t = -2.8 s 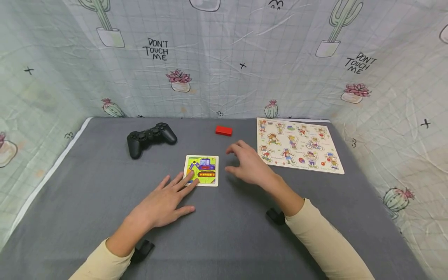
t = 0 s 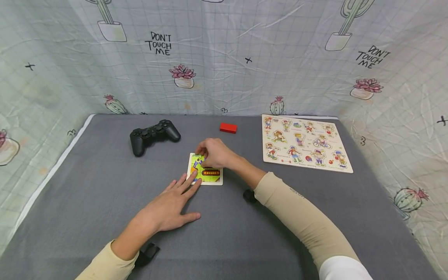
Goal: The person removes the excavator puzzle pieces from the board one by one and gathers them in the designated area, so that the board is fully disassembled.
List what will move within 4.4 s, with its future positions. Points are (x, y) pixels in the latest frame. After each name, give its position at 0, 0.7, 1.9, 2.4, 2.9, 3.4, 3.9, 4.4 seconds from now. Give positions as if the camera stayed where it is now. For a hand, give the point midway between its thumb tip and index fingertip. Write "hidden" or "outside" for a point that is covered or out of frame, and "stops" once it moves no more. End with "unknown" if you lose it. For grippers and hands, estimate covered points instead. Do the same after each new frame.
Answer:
green puzzle piece with excavator arm: (198, 159) (198, 159) (202, 157) (213, 155) (223, 156) (228, 157) stops
right hand: (197, 161) (196, 161) (203, 157) (212, 156) (222, 156) (228, 157) stops

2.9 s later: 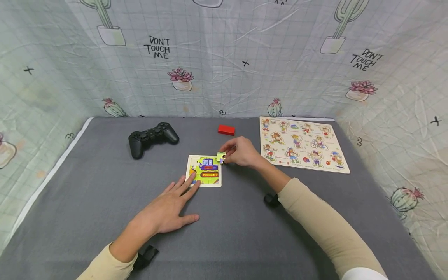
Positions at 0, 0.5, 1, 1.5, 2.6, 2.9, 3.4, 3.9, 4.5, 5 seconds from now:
right hand: (221, 157) (227, 159) (227, 160) (228, 160) (228, 159) (228, 159) (228, 158) (223, 156) (211, 158) (207, 159)

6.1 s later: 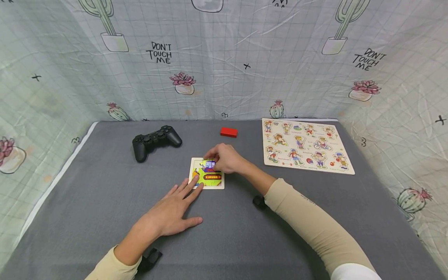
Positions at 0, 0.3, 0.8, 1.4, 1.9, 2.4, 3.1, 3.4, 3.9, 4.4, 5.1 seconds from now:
puzzle piece with purple cab window: (209, 163) (208, 163) (208, 163) (208, 163) (208, 162) (208, 162) (213, 159) (217, 157) (225, 157) (232, 158) (240, 158)
right hand: (207, 165) (207, 164) (206, 165) (205, 165) (205, 166) (206, 164) (213, 161) (216, 159) (225, 159) (232, 159) (239, 159)

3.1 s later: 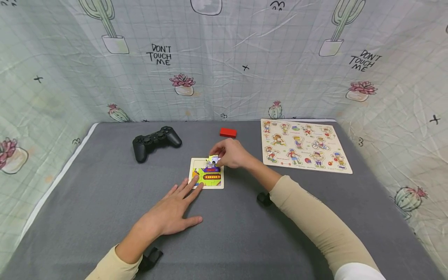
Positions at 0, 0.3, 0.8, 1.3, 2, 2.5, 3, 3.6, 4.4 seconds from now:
puzzle piece with purple cab window: (213, 159) (217, 157) (225, 157) (232, 158) (239, 158) stops
right hand: (212, 161) (216, 159) (224, 159) (231, 159) (239, 159) stops

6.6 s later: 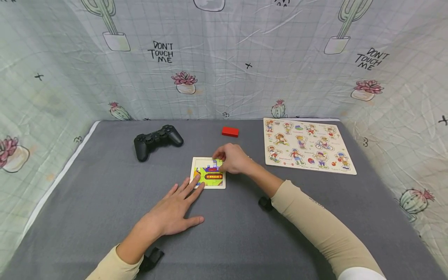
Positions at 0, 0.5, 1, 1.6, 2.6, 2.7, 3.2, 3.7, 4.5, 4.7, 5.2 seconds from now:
green corner puzzle piece with cab edge: (218, 163) (218, 162) (218, 162) (217, 162) (219, 163) (220, 162) (228, 161) (240, 158) (254, 156) (256, 157) (258, 159)
right hand: (215, 166) (214, 165) (214, 164) (213, 166) (214, 165) (215, 165) (225, 164) (236, 160) (251, 158) (253, 159) (255, 160)

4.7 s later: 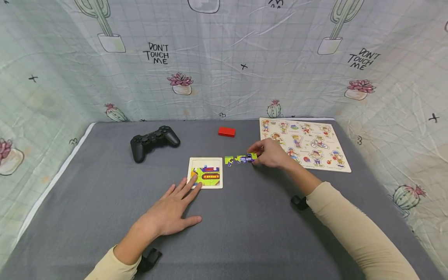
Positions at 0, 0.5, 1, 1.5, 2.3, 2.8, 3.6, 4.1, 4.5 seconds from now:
right hand: (250, 159) (251, 160) (251, 161) (251, 161) (236, 161) (212, 169) (194, 173) stops

